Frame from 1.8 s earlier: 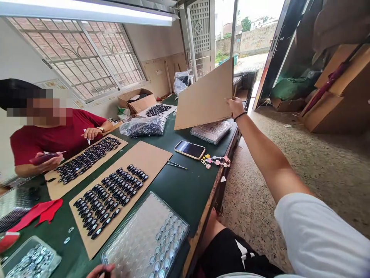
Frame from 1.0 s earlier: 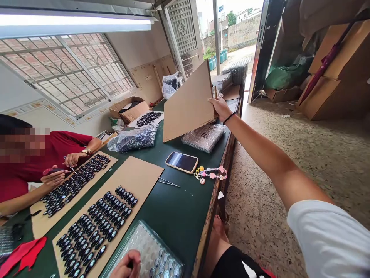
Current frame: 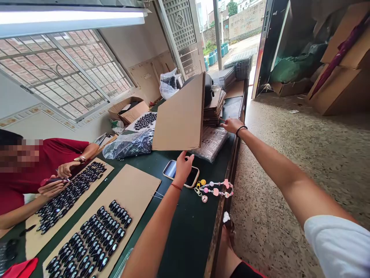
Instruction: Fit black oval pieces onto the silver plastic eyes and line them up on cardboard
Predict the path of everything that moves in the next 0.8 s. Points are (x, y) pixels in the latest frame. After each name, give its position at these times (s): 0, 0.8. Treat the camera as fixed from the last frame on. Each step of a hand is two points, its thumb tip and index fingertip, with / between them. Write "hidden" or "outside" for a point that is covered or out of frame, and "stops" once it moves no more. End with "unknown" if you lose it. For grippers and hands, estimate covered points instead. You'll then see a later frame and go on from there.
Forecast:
plastic-wrapped stack of eye trays: (210, 143) (221, 153)
right hand: (220, 125)/(224, 127) (240, 157)/(242, 162)

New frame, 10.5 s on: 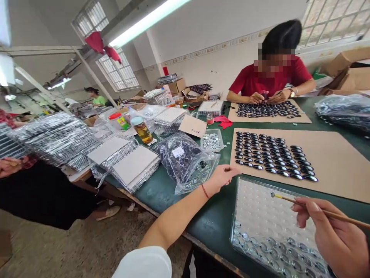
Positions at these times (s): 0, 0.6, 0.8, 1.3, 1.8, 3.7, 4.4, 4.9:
wooden picker stick: hidden (293, 217) (299, 220) (292, 220) (303, 199) (347, 158) (303, 134) (322, 159)
black oval piece: hidden (252, 197) (256, 198) (256, 196) (256, 201) (313, 165) (296, 139) hidden
handful of black oval pieces: hidden hidden hidden hidden hidden (199, 164) (207, 174) (219, 173)
left hand: (241, 166)/(239, 171) (265, 209)/(265, 201) (266, 210)/(266, 203) (265, 205)/(266, 201) (267, 209)/(268, 206) (204, 156)/(210, 158) (212, 165)/(215, 165) (226, 164)/(228, 164)

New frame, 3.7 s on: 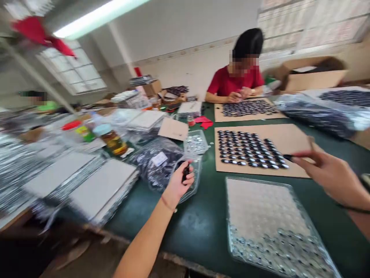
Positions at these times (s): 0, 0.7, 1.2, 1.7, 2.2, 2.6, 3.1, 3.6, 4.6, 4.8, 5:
wooden picker stick: (312, 148) (272, 130) (296, 152) (256, 223) (297, 197) (310, 196) (304, 202) (287, 210) (267, 193) stops
black oval piece: (288, 158) (268, 135) hidden hidden hidden hidden hidden hidden hidden hidden hidden
handful of black oval pieces: (186, 173) (196, 183) (209, 179) (234, 190) hidden hidden hidden hidden hidden hidden hidden
black oval piece: hidden hidden hidden hidden (240, 194) (234, 186) (239, 194) (243, 197) (246, 203) (248, 206) (249, 209)
silver plastic eye: hidden hidden hidden hidden (259, 193) (262, 191) (259, 192) (257, 197) (250, 203) (251, 205) (253, 209)
left hand: (191, 163)/(196, 165) (200, 172)/(203, 171) (214, 168)/(216, 168) (245, 179)/(246, 180) (258, 197)/(255, 191) (245, 182)/(245, 180) (255, 199)/(251, 198) (257, 204)/(255, 196) (263, 210)/(262, 202) (265, 215)/(265, 203) (264, 218)/(266, 206)
right hand: (295, 156)/(294, 155) (268, 135)/(267, 136) (285, 150)/(274, 160) (252, 226)/(246, 231) (279, 193)/(275, 200) (291, 193)/(283, 196) (282, 197)/(277, 199) (271, 205)/(265, 206) (258, 200)/(257, 199) (259, 205)/(254, 196) (260, 209)/(253, 198)

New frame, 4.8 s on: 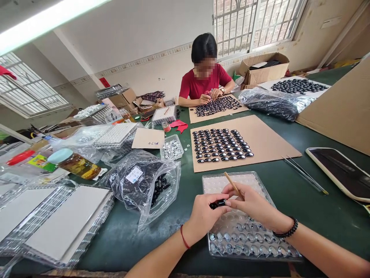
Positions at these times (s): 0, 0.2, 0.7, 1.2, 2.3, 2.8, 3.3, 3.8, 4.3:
wooden picker stick: (234, 186) (234, 187) (245, 160) (254, 138) (246, 118) (268, 202) (234, 188) (239, 203) (256, 186)
handful of black oval pieces: hidden hidden (202, 212) (202, 212) (201, 205) (207, 205) hidden hidden hidden
black oval piece: (218, 204) (220, 206) (232, 172) (241, 148) (240, 124) hidden hidden hidden hidden
silver plastic eye: hidden hidden hidden hidden hidden hidden hidden (222, 199) (223, 189)
left hand: (232, 209)/(232, 197) (232, 212)/(233, 200) (213, 202)/(211, 187) (215, 196)/(214, 187) (210, 182)/(212, 185) (217, 185)/(217, 185) (222, 195)/(223, 188) (222, 197)/(222, 200) (220, 190)/(221, 187)

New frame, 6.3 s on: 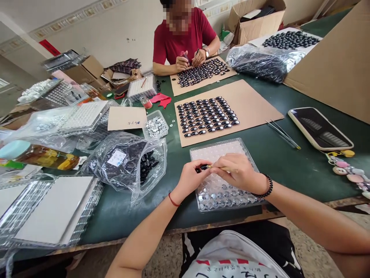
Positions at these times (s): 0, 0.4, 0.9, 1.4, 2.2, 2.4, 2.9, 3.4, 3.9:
wooden picker stick: (224, 168) (223, 142) (223, 140) (247, 91) (245, 91) (244, 90) (243, 91) stops
handful of black oval pieces: hidden hidden hidden (191, 177) (191, 170) (186, 168) (184, 166) stops
black oval piece: (202, 168) (203, 170) (212, 155) (236, 98) (234, 98) (233, 97) (233, 98) stops
left hand: (213, 170)/(214, 166) (213, 172)/(214, 167) (205, 166)/(207, 158) (203, 163)/(205, 156) (194, 156)/(195, 156) (188, 153)/(189, 152) unknown
right hand: (214, 171)/(215, 173) (219, 145)/(225, 161) (216, 152)/(213, 149) (241, 98)/(239, 96) (238, 98)/(236, 97) (237, 99)/(236, 97) stops

